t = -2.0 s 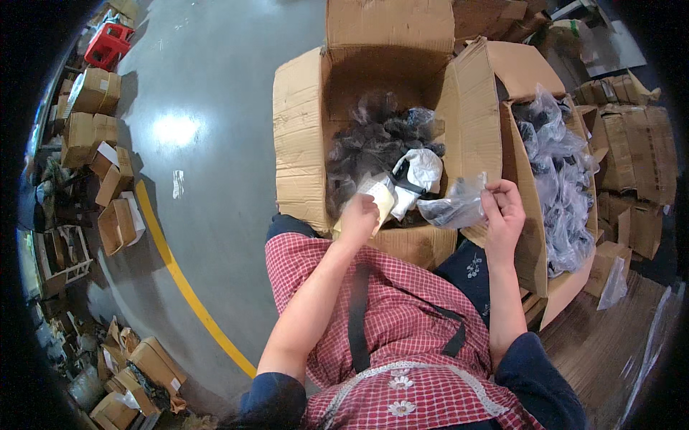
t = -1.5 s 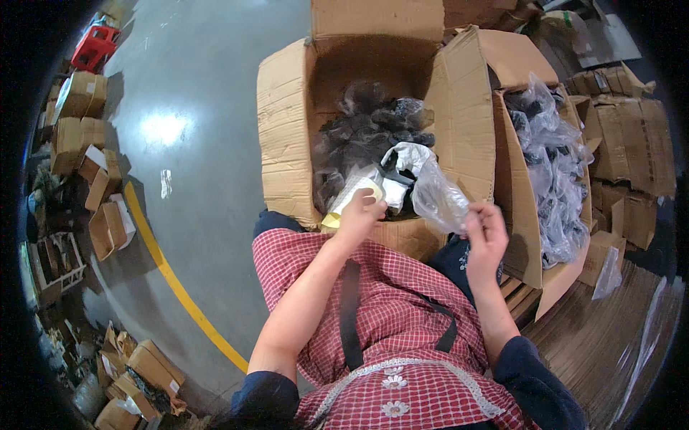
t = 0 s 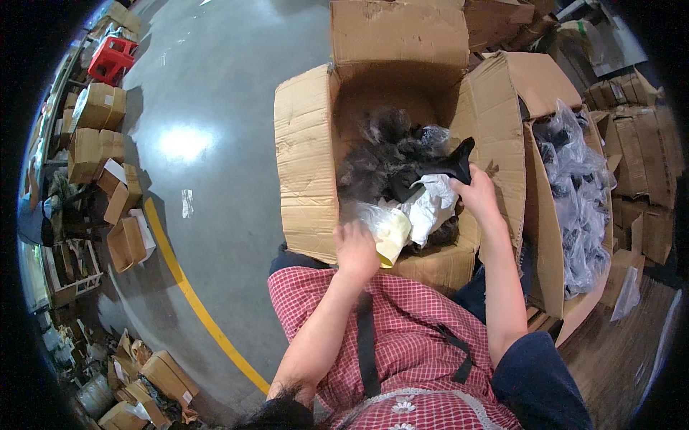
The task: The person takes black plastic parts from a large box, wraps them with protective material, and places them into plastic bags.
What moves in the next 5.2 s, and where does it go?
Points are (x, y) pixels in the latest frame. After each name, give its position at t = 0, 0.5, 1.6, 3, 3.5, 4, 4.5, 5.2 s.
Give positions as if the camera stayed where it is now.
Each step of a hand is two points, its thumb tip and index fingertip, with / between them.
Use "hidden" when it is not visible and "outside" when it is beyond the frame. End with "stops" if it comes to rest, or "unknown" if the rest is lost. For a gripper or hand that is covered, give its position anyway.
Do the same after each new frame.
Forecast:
clear plastic bag: (366, 217) (395, 140) stops
black plastic bracket: (447, 167) (439, 165) (413, 176) (462, 203) (442, 165) (450, 169) (391, 212) (354, 200)
left hand: (367, 246)/(362, 230) (374, 236)/(361, 196) (343, 208)/(352, 189) (382, 226)/(380, 210) (389, 232)/(368, 206) (378, 214)/(371, 203) (367, 209)/(379, 205) (357, 210)/(355, 188)
right hand: (451, 181)/(460, 172) (425, 186)/(426, 178) (430, 190)/(433, 181) (468, 197)/(471, 192) (443, 167)/(446, 157) (445, 186)/(447, 180) (388, 242)/(385, 228) (439, 217)/(438, 201)

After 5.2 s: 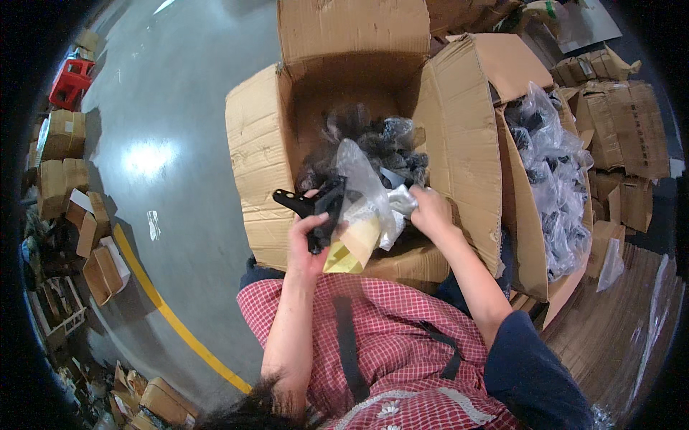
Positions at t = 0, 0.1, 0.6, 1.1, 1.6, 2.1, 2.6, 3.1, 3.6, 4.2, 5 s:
white cloth: (396, 210) (409, 227) (397, 234) (397, 234) (397, 234) (397, 234) (397, 234) (397, 234) (387, 195) (418, 215) (359, 215)
black plastic bracket: (318, 205) (316, 206) (325, 209) (334, 210) (349, 219) (355, 225) hidden hidden hidden hidden hidden
black plastic bracket: hidden hidden hidden (418, 191) (411, 198) (379, 207) (385, 220) (364, 213) (356, 225) (367, 237) (349, 248)
left hand: (322, 216)/(318, 192) (317, 215)/(314, 194) (334, 221)/(326, 200) (327, 209)/(333, 201) (326, 214)/(349, 203) (337, 214)/(361, 206) (344, 215)/(314, 197) (355, 209)/(359, 200) (361, 210)/(365, 208) (368, 218)/(361, 212) (337, 207)/(358, 227)
right hand: (410, 212)/(407, 195) (408, 247)/(407, 241) (392, 188)/(399, 176) (429, 180)/(414, 172) (411, 197)/(413, 195) (376, 219)/(381, 175) (400, 216)/(404, 197) (390, 215)/(391, 194) (371, 238)/(363, 231) (452, 221)/(446, 212) (376, 246)/(366, 235)

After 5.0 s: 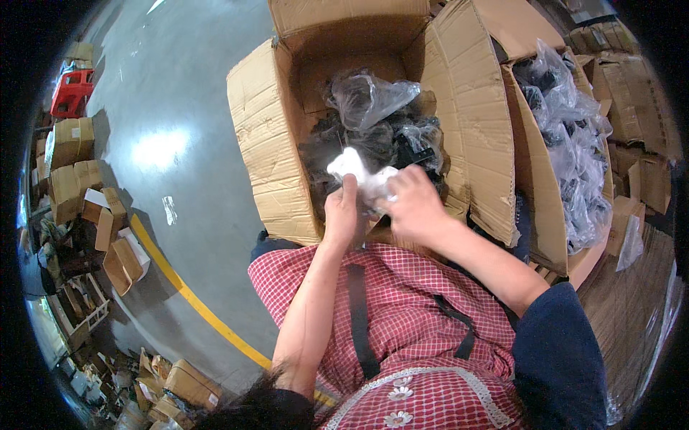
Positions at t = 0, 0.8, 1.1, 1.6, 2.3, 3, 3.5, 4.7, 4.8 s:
white cloth: (364, 177) (371, 177) (420, 187) (373, 166) stops
black plastic bracket: (361, 215) (317, 201) (299, 195) (298, 190) (321, 202) (339, 208) (340, 214) (320, 198) (319, 198)
left hand: (345, 173)/(370, 193) (333, 171)/(359, 178) (260, 171)/(295, 164) (269, 182)/(297, 177) (305, 182)/(329, 189) (327, 181)/(340, 182) (338, 182)/(355, 183) (316, 187)/(320, 175) (315, 186)/(319, 174)
right hand: (388, 212)/(377, 200) (359, 226)/(353, 224) (452, 201)/(455, 198) (348, 155)/(333, 145) (369, 184)/(366, 174) (426, 163)/(422, 160) (368, 218)/(356, 213) (433, 156)/(430, 156) (434, 155)/(432, 156)

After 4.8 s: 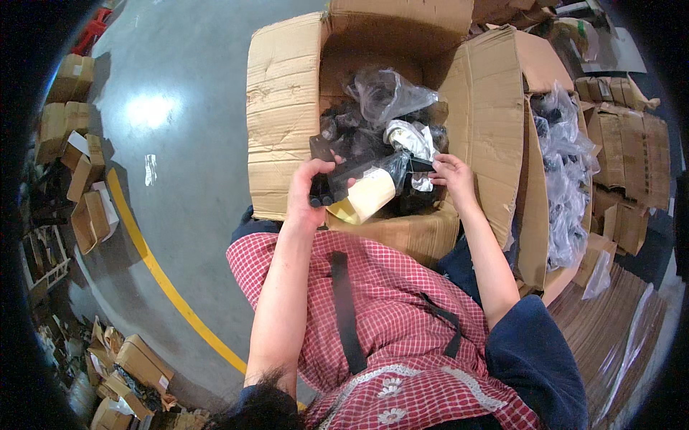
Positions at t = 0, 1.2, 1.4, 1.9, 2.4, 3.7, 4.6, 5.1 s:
black plastic bracket: (327, 176) (351, 192) (344, 197) (348, 199) (353, 189) (346, 186) (358, 194) (355, 193)
black plastic bracket: (407, 167) (422, 157) (379, 197) (421, 142) (354, 266) (354, 266) hidden hidden
left hand: (327, 163)/(332, 153) (340, 149)/(365, 162) (348, 150)/(379, 170) (351, 159)/(373, 168) (355, 162)/(368, 161) (342, 162)/(355, 165) (356, 156)/(380, 177) (346, 153)/(371, 168)
right hand: (438, 161)/(434, 162) (426, 189)/(425, 174) (398, 217)/(379, 202) (439, 184)/(435, 173) (394, 263)/(386, 249) (389, 248)/(384, 234) (393, 217)/(380, 196) (375, 223)/(365, 192)

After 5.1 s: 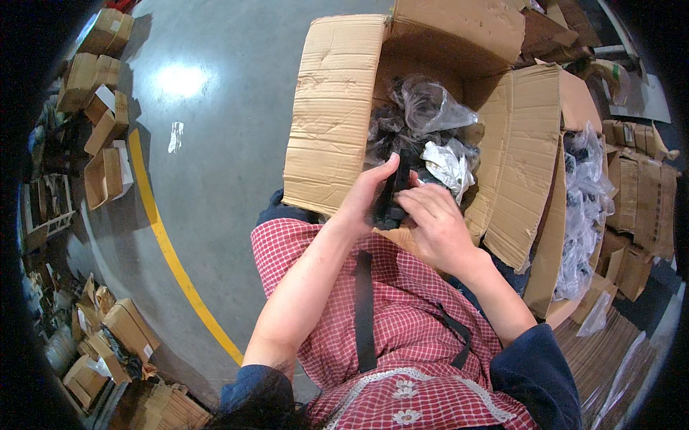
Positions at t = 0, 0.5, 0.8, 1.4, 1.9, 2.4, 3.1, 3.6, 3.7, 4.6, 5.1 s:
yellow sticker sheet: (420, 188) (420, 188) (420, 188) (420, 188) (414, 206) (460, 320) (450, 389) (441, 388) (440, 389) stops
black plastic bracket: (393, 196) (434, 175) (433, 209) (387, 194) (342, 188) (381, 284) (399, 365) (406, 354) (407, 348) (425, 333) (427, 337)
left hand: (390, 155)/(411, 175) (394, 160)/(416, 174) (433, 222)/(432, 217) (390, 221)/(391, 232) (362, 205)/(374, 212) (403, 314)/(411, 305) (415, 379)/(426, 364) (428, 374)/(423, 365) (429, 369)/(422, 363) (439, 362)/(421, 362) (443, 361)/(423, 369)
right hand: (408, 228)/(405, 196) (440, 179)/(440, 158) (445, 212)/(436, 194) (443, 185)/(435, 171) (421, 225)/(423, 205) (480, 297)/(494, 248) (464, 358)/(440, 345) (448, 349)/(454, 341) (451, 351)/(456, 346) (465, 349)/(472, 348) (456, 360)/(460, 351)

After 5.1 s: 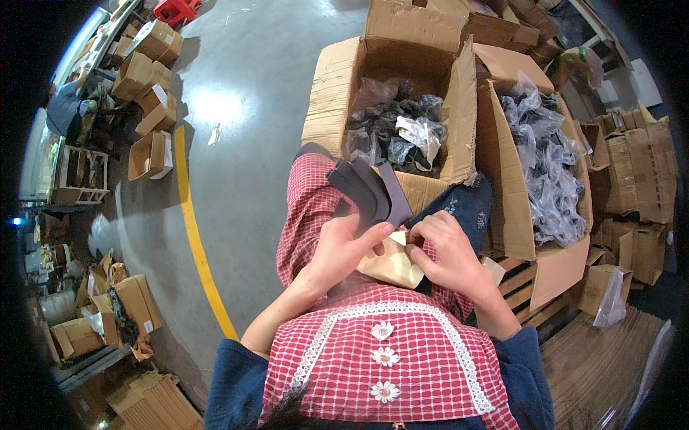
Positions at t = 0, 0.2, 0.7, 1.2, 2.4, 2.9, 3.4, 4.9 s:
yellow sticker sheet: (392, 261) (392, 262) (395, 266) (397, 261) (400, 269) (401, 268) (405, 271) (404, 273)
black plastic bracket: (368, 192) (369, 193) (372, 198) (369, 194) (379, 198) (392, 200) (396, 209) (388, 209)
left hand: (389, 228)/(374, 247) (391, 229)/(374, 248) (388, 233)/(379, 249) (392, 232)/(383, 240) (398, 239)/(376, 244) (400, 240)/(384, 240) (407, 239)/(391, 247) (399, 237)/(392, 247)
right hand: (414, 250)/(416, 240) (415, 248)/(418, 240) (433, 202)/(440, 202) (420, 252)/(423, 240) (406, 218)/(410, 213) (417, 203)/(421, 186) (408, 198)/(398, 174) (412, 225)/(415, 176)

